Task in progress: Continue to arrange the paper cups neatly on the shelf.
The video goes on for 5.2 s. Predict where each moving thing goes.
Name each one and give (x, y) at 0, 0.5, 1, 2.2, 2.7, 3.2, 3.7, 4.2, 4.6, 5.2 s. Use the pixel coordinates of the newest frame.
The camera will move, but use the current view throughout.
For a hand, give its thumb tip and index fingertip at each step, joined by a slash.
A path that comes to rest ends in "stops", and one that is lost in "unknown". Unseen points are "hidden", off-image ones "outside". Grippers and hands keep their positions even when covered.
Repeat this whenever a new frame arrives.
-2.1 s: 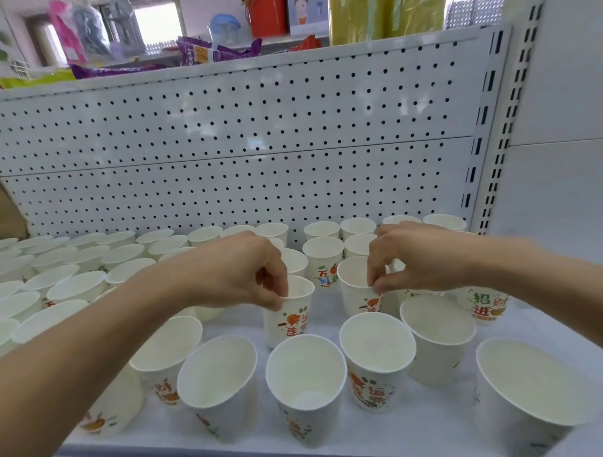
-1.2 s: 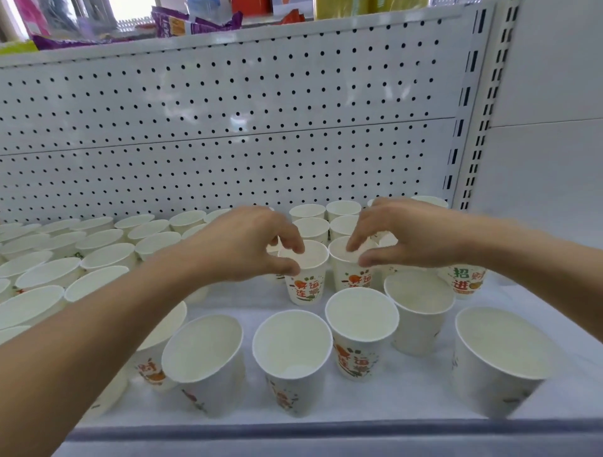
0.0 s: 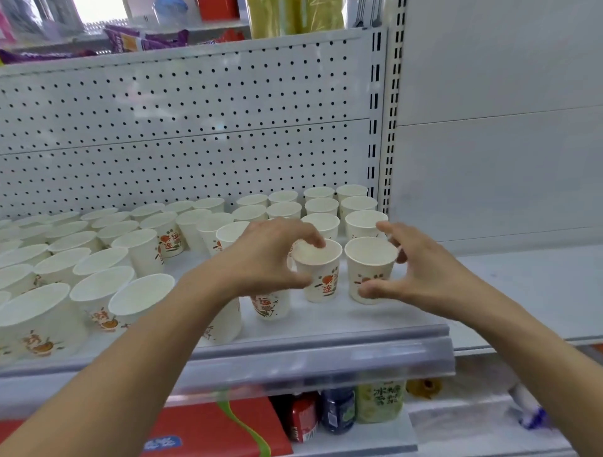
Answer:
paper cup with orange fruit print: (370, 269) (376, 264) (378, 257) (378, 245) stops
paper cup with red lettering: (222, 322) (222, 322) (222, 322) (222, 322) (226, 285) (230, 275) (228, 266) stops
paper cup with red and blue lettering: (142, 300) (142, 300) (142, 300) (142, 300) (138, 312) (134, 312) (127, 316) (272, 263) (395, 286) (403, 288)
paper cup with green and red lettering: (102, 298) (102, 298) (102, 298) (102, 298) (102, 298) (102, 298) (104, 303) (211, 279) (339, 286) (349, 295)
left hand: (315, 274)/(323, 243) (335, 263)/(324, 231) (327, 248)/(319, 222) (196, 243)/(195, 229) (162, 307)/(166, 256) (145, 320)/(151, 257) (109, 304)/(114, 292) (205, 284)/(209, 279) (344, 287)/(350, 277) (374, 319)/(365, 275)
right hand: (356, 291)/(373, 219) (357, 259)/(378, 212) (362, 249)/(386, 208) (229, 276)/(230, 236) (204, 279)/(187, 246) (217, 263)/(221, 264) (117, 323)/(118, 305) (291, 260)/(292, 260) (424, 277)/(416, 281) (388, 297)/(402, 228)

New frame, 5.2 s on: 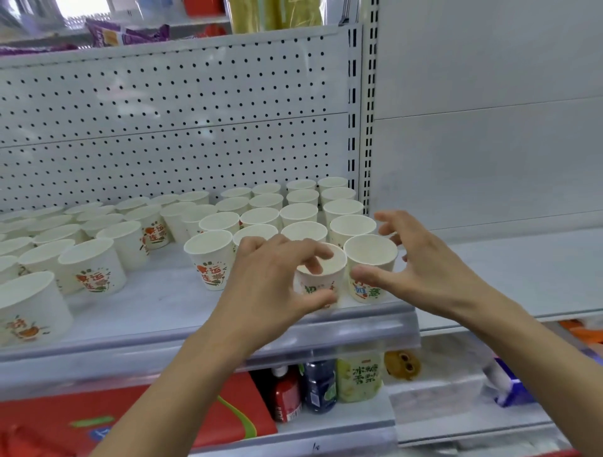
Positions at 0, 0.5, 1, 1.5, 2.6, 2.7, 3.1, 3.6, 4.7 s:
paper cup with green and red lettering: (322, 275) (317, 276) (317, 291) stops
paper cup with green and red lettering: (26, 309) (26, 309) (26, 309) (26, 309) (103, 291) (146, 283) (195, 287) (201, 284) (220, 279)
paper cup with red print: (94, 266) (94, 266) (94, 266) (94, 266) (231, 254) (247, 264) (257, 281) (261, 280) (283, 278)
left hand: (341, 293)/(334, 254) (334, 273)/(334, 262) (183, 281)/(176, 239) (14, 316)/outside (102, 284)/(94, 240) (147, 284)/(138, 235) (201, 293)/(183, 241) (209, 295)/(188, 253) (190, 219)/(202, 213)
right hand: (354, 273)/(371, 212) (352, 273)/(364, 220) (207, 244)/(211, 208) (46, 272)/(89, 222) (170, 246)/(216, 192) (188, 260)/(233, 204) (208, 278)/(247, 232) (211, 275)/(228, 231) (223, 200)/(224, 202)

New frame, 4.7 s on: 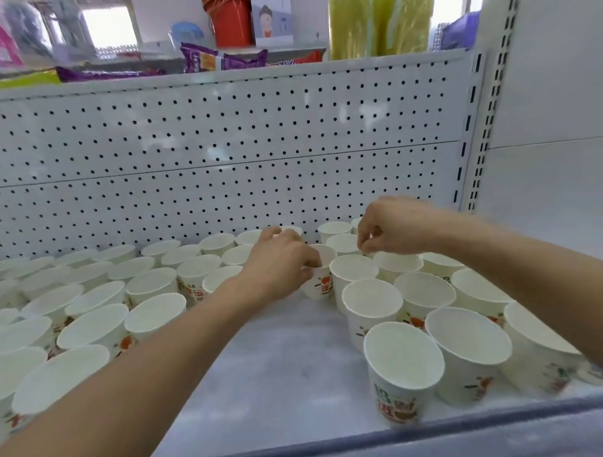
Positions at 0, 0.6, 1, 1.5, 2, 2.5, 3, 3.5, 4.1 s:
paper cup with orange fruit print: (319, 271) (300, 273) (298, 286) (296, 308) stops
paper cup with orange fruit print: hidden (272, 259) (277, 264) (268, 300) (268, 300) (268, 300) (268, 300) (268, 300) (274, 253)
paper cup with green and red lettering: hidden hidden hidden (246, 240) (262, 246) (262, 243) (262, 241) (250, 236) (246, 223)
paper cup with red and blue lettering: hidden (275, 231) (275, 231) (275, 231) (283, 239) (288, 240) (290, 238) (289, 241) (284, 227)
left hand: (315, 265)/(324, 257) (267, 241)/(277, 225) (272, 264)/(280, 261) (252, 218)/(258, 220) (260, 244)/(264, 241) (256, 243)/(263, 240) (262, 243)/(267, 239) (253, 236)/(256, 230) (238, 272)/(247, 240)
right hand: (359, 243)/(358, 245) (330, 230)/(341, 232) (291, 289)/(303, 283) (285, 222)/(289, 226) (295, 236)/(297, 238) (297, 235)/(299, 236) (293, 236)/(296, 235) (283, 236)/(286, 233) (250, 251)/(264, 238)

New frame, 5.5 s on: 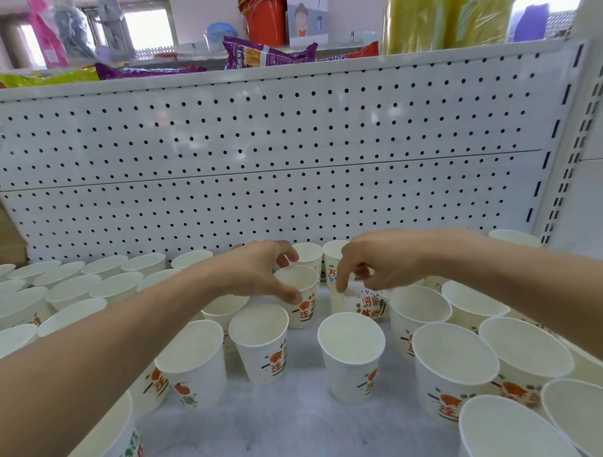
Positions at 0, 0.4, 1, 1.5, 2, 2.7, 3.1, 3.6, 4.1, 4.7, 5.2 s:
paper cup with orange fruit print: (351, 355) (351, 355) (351, 355) (351, 355) (351, 355) (351, 355) (351, 355) (351, 355) (356, 338) (361, 333) (365, 335)
paper cup with orange fruit print: (361, 298) (346, 287) (349, 288) (352, 287) (352, 287) (352, 289) (353, 289) (355, 294) stops
paper cup with orange fruit print: (261, 340) (261, 340) (261, 340) (261, 340) (261, 340) (261, 340) (261, 340) (261, 340) (291, 342) (302, 337) (309, 336)
paper cup with orange fruit print: (298, 295) (295, 294) (303, 292) (308, 290) (308, 289) (307, 291) (309, 292) stops
left hand: (304, 299)/(301, 256) (306, 298)/(302, 254) (310, 293)/(304, 254) (315, 290)/(308, 254) (317, 288)/(309, 255) (311, 272)/(294, 251) (328, 283)/(300, 252) (295, 326)/(277, 284) (299, 352)/(320, 283) (310, 341)/(310, 273) (319, 332)/(303, 281)
right hand: (366, 279)/(336, 294) (356, 283)/(348, 283) (359, 290)/(358, 289) (387, 283)/(405, 284) (370, 278)/(375, 273) (341, 275)/(347, 268) (340, 290)/(348, 267) (338, 346)/(313, 302) (325, 345)/(346, 295) (339, 332)/(348, 280) (338, 333)/(353, 280)

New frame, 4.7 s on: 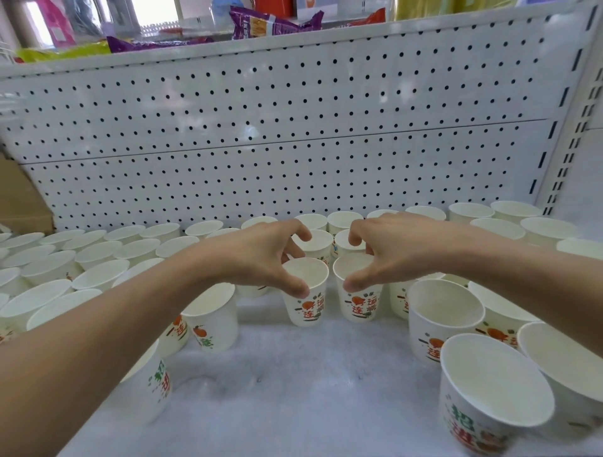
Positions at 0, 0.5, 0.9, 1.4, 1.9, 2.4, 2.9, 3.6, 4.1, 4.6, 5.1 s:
paper cup with orange fruit print: (359, 287) (363, 288) (352, 298) (352, 298) (352, 298) (352, 298) (352, 298) (352, 298) (352, 298) hidden hidden
paper cup with red and blue lettering: (212, 318) (212, 318) (212, 318) (204, 321) (229, 356) (350, 361) (353, 365) (368, 362) (359, 371) outside outside
paper cup with green and red lettering: (143, 384) (143, 384) (143, 384) (81, 407) (115, 394) (279, 369) (289, 357) (301, 341) (303, 340) (303, 331) (302, 322)
paper cup with red and blue lettering: hidden hidden hidden hidden hidden (12, 405) (12, 405) (12, 405) (12, 405) (24, 402) (119, 390)
paper cup with red print: hidden hidden hidden hidden hidden (110, 347) (110, 347) (110, 347) (110, 347) (125, 339) (173, 331)
left hand: (312, 294)/(313, 236) (321, 287)/(307, 242) (293, 236)/(279, 210) (128, 379)/(134, 304) (143, 391)/(158, 341) (250, 358)/(255, 360) (320, 353)/(289, 279) (318, 340)/(295, 265) (323, 339)/(294, 267) (63, 377)/(66, 350) (101, 387)/(115, 372)
right hand: (339, 286)/(349, 242) (338, 286)/(354, 243) (333, 266)/(330, 228) (162, 308)/(200, 255) (215, 360)/(205, 289) (358, 372)/(316, 293) (330, 349)/(342, 271) (345, 331)/(366, 263) (340, 333)/(363, 259) (153, 310)/(139, 286) (203, 306)/(199, 308)

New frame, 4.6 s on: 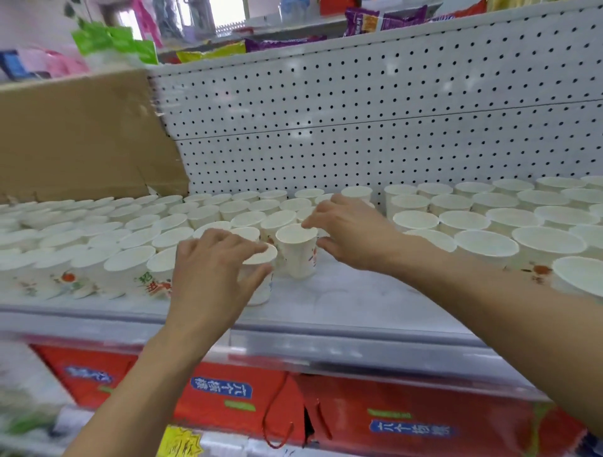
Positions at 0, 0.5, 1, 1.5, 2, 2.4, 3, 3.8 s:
paper cup with red and blue lettering: (256, 273) (325, 265) (436, 291) (439, 293) (436, 291) (435, 291) (452, 289) (452, 289)
paper cup with red print: (298, 250) (371, 224) (505, 294) (510, 298) (507, 297) (507, 296) (516, 297) hidden
paper cup with red lettering: (314, 226) (314, 226) (314, 226) (314, 226) (314, 226) (314, 226) (316, 228) (316, 259)
paper cup with orange fruit print: (357, 216) (357, 216) (357, 216) (357, 216) (357, 216) (357, 216) (356, 220) (364, 260)
left hand: (270, 265)/(266, 251) (310, 265)/(313, 259) (412, 285)/(422, 283) (480, 307)/(420, 232) (474, 294)/(427, 231) (480, 296)/(428, 235) (319, 220)/(320, 199) (326, 197)/(326, 201)
right hand: (313, 234)/(298, 218) (385, 213)/(380, 215) (499, 279)/(508, 289) (503, 277)/(506, 218) (486, 288)/(496, 220) (484, 284)/(494, 217) (362, 213)/(353, 198) (336, 204)/(343, 209)

